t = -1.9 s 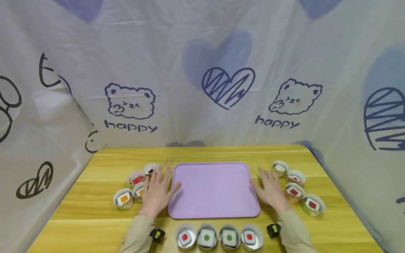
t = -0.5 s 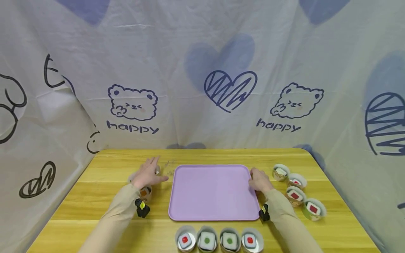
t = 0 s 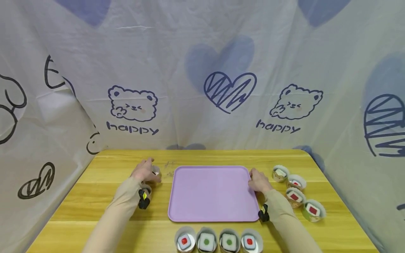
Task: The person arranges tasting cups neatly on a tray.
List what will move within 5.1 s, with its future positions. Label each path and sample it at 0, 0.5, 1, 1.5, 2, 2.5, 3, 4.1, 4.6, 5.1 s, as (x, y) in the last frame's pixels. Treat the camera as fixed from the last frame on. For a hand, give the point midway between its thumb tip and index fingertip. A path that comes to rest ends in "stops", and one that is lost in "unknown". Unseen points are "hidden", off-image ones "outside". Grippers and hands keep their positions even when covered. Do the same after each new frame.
tasting cup with black-topped sushi: (154, 173) (154, 173) (154, 172) (155, 171) (157, 168) (162, 167) (171, 168) (185, 171) stops
left hand: (158, 168) (157, 172) (157, 172) (157, 171) (159, 167) (163, 166) (173, 166) (186, 169) stops

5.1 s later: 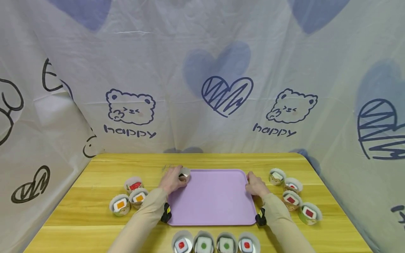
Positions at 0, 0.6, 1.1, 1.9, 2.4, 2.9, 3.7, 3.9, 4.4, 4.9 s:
tasting cup with red-topped sushi: (135, 186) (135, 186) (135, 186) hidden hidden hidden hidden (139, 180) (140, 176) (148, 174)
left hand: (185, 175) (184, 173) (175, 168) (151, 167) (147, 173) (147, 180) (146, 181) (146, 180) (146, 175) (152, 170)

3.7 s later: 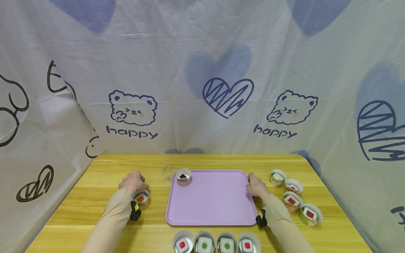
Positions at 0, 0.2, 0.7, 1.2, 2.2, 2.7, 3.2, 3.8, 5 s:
tasting cup with red-topped sushi: hidden (140, 180) (142, 176) (150, 174) (169, 168) (180, 167) (190, 167) (197, 168) (203, 173)
left hand: (147, 181) (147, 181) (148, 175) (153, 170) (173, 164) (183, 164) (192, 162) (199, 164) (204, 169)

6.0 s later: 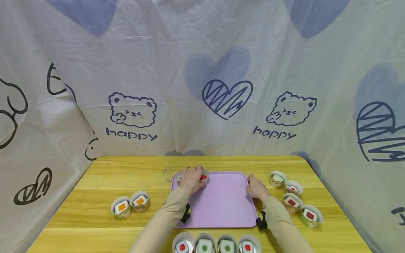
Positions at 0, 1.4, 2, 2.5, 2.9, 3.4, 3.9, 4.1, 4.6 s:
tasting cup with orange-topped sushi: (140, 201) (140, 201) (140, 201) (141, 201) (142, 200) (143, 198) (145, 194) (146, 193) (152, 190)
left hand: (202, 174) (154, 194) (148, 200) (147, 201) (147, 201) (149, 198) (149, 193) (151, 191) (157, 189)

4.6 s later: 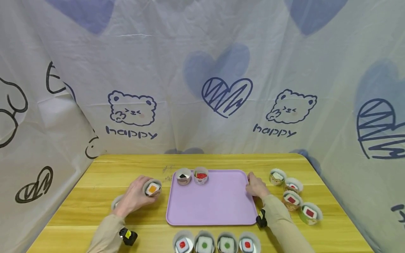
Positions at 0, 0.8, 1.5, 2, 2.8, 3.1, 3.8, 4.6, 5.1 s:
tasting cup with orange-topped sushi: (153, 188) (170, 186) (186, 183) (197, 180) (209, 174) (214, 172) (219, 173) stops
left hand: (157, 187) (174, 185) (189, 182) (198, 179) (210, 172) (213, 170) (219, 171) stops

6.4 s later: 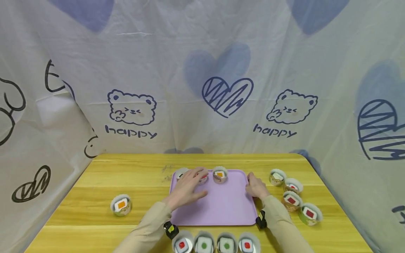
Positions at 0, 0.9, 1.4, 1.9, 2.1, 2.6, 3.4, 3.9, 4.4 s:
left hand: (206, 179) (159, 182) (140, 193) (130, 197) (129, 198) (128, 202) (128, 202) (128, 202) (129, 198)

